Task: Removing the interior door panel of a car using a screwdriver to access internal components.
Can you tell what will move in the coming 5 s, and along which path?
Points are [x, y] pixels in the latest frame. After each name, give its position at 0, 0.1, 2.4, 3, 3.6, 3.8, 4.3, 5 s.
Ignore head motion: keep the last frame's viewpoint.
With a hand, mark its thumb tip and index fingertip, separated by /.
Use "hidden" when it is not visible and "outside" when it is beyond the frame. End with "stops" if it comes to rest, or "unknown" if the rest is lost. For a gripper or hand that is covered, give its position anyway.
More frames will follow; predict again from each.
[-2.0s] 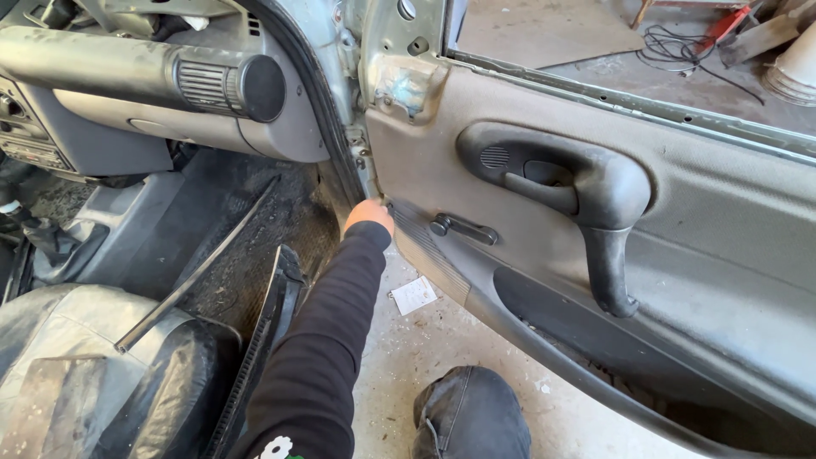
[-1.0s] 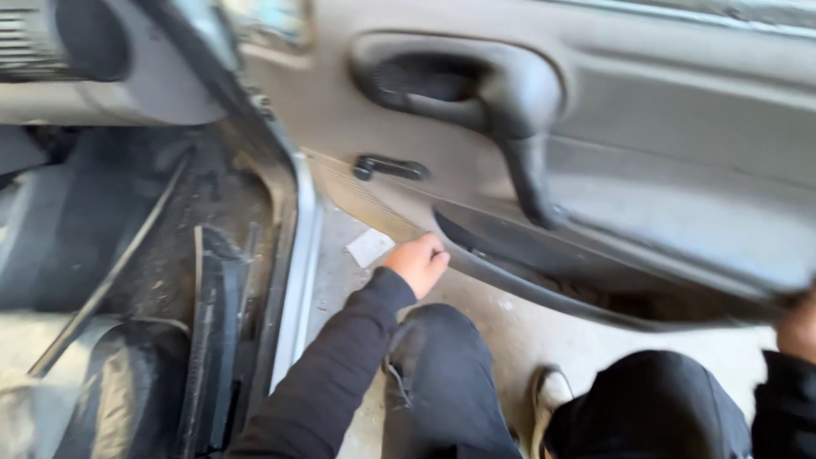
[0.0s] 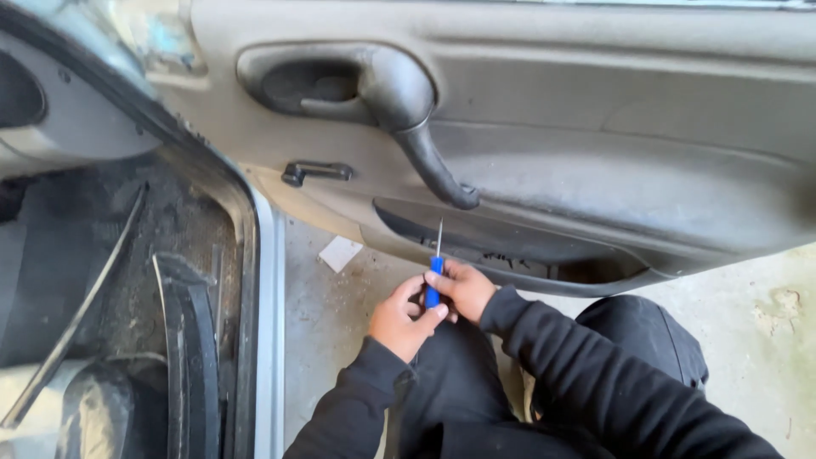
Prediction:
left hand: [445, 310]/[427, 279] [442, 325]/[426, 284] [405, 261]/[436, 290] [441, 296]/[417, 289] [409, 280]/[431, 295] [419, 285]/[422, 296] [446, 287]/[436, 294] [452, 301]/[441, 309]
right hand: [428, 275]/[431, 283] [426, 272]/[428, 279] [432, 257]/[429, 255] [424, 260]/[436, 261] [428, 270]/[434, 269] [426, 275]/[428, 274] [432, 267]/[435, 267] [435, 274]/[435, 268]

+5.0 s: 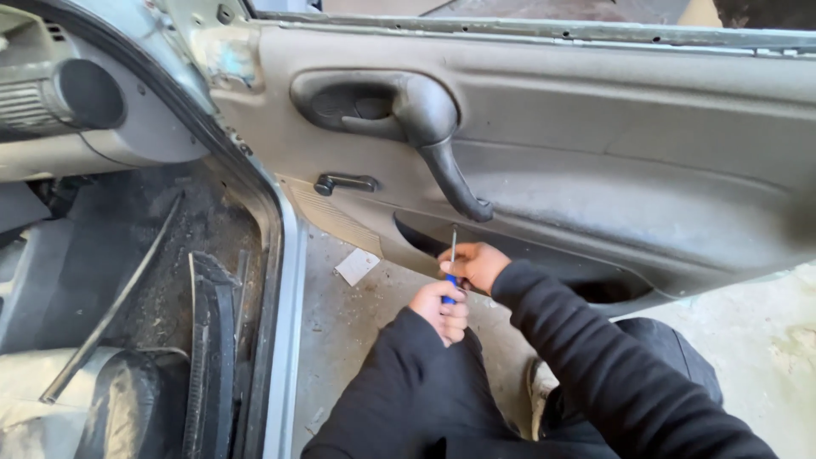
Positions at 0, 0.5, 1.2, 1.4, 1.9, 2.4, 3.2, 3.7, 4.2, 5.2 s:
left hand: [459, 292]/[448, 299] [466, 299]/[452, 299] [468, 297]/[455, 290] [470, 299]/[457, 292] [458, 301]/[449, 291] [450, 299]/[442, 289] [453, 296]/[438, 285] [459, 299]/[431, 279] [467, 313]/[439, 287] [461, 294]/[446, 292]

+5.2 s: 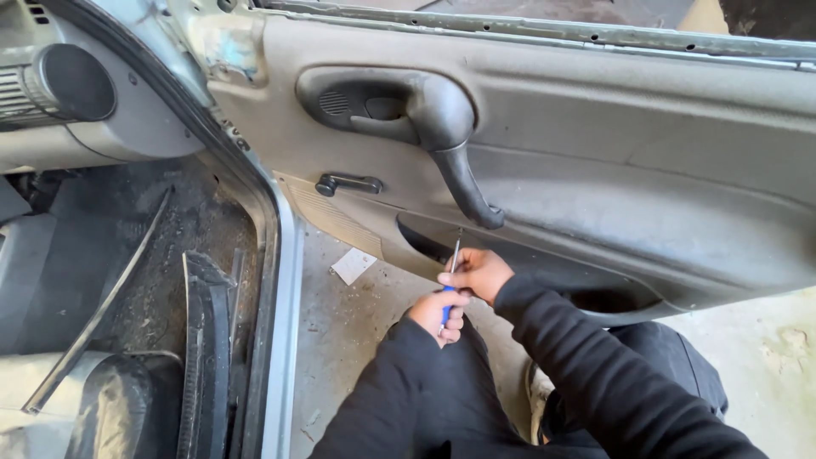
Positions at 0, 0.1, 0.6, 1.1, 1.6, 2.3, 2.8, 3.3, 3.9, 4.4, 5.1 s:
blue-handled screwdriver: [450, 286] [448, 283] [422, 304] [398, 271] [392, 278] [404, 271] [406, 271] [407, 271] [405, 274] [391, 275] [375, 301]
gray door pocket trim panel with speaker grille: [495, 251] [495, 251] [495, 251] [476, 274] [484, 292] [424, 318] [384, 324] [400, 326] [442, 328] [451, 318] [467, 329]
left hand: [467, 300]/[451, 298] [467, 304]/[449, 301] [441, 313]/[429, 324] [437, 257]/[416, 272] [433, 264]/[416, 281] [426, 261]/[421, 275] [425, 263]/[426, 272] [433, 269]/[431, 279] [431, 262]/[426, 272] [416, 268]/[414, 273] [405, 295]/[396, 303]
right hand: [439, 279]/[446, 268] [441, 264]/[453, 265] [465, 252]/[464, 253] [536, 329]/[540, 307] [562, 296]/[570, 289] [588, 229]/[602, 192] [648, 213]/[655, 206] [624, 238]/[641, 199] [589, 233]/[602, 196] [587, 227]/[601, 190] [591, 222]/[604, 185]

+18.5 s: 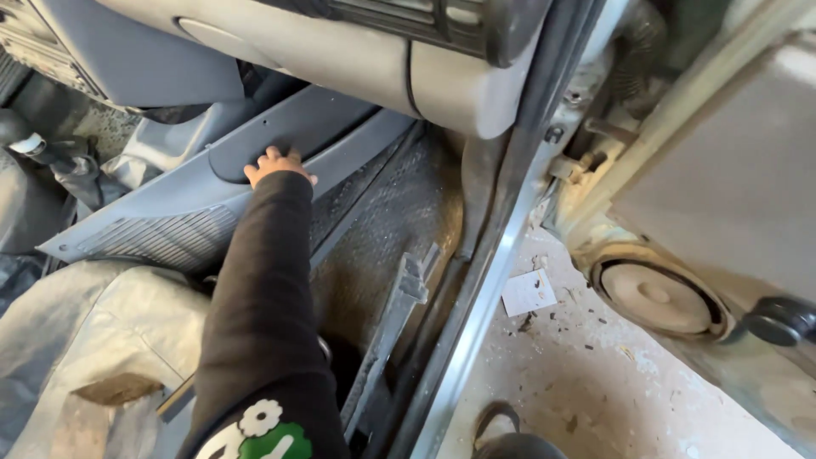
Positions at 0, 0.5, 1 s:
gray door pocket trim panel with speaker grille: [249, 172] [259, 230] [259, 230]
left hand: [308, 176]/[294, 163] [288, 303]/[282, 289] [310, 431]/[270, 412]

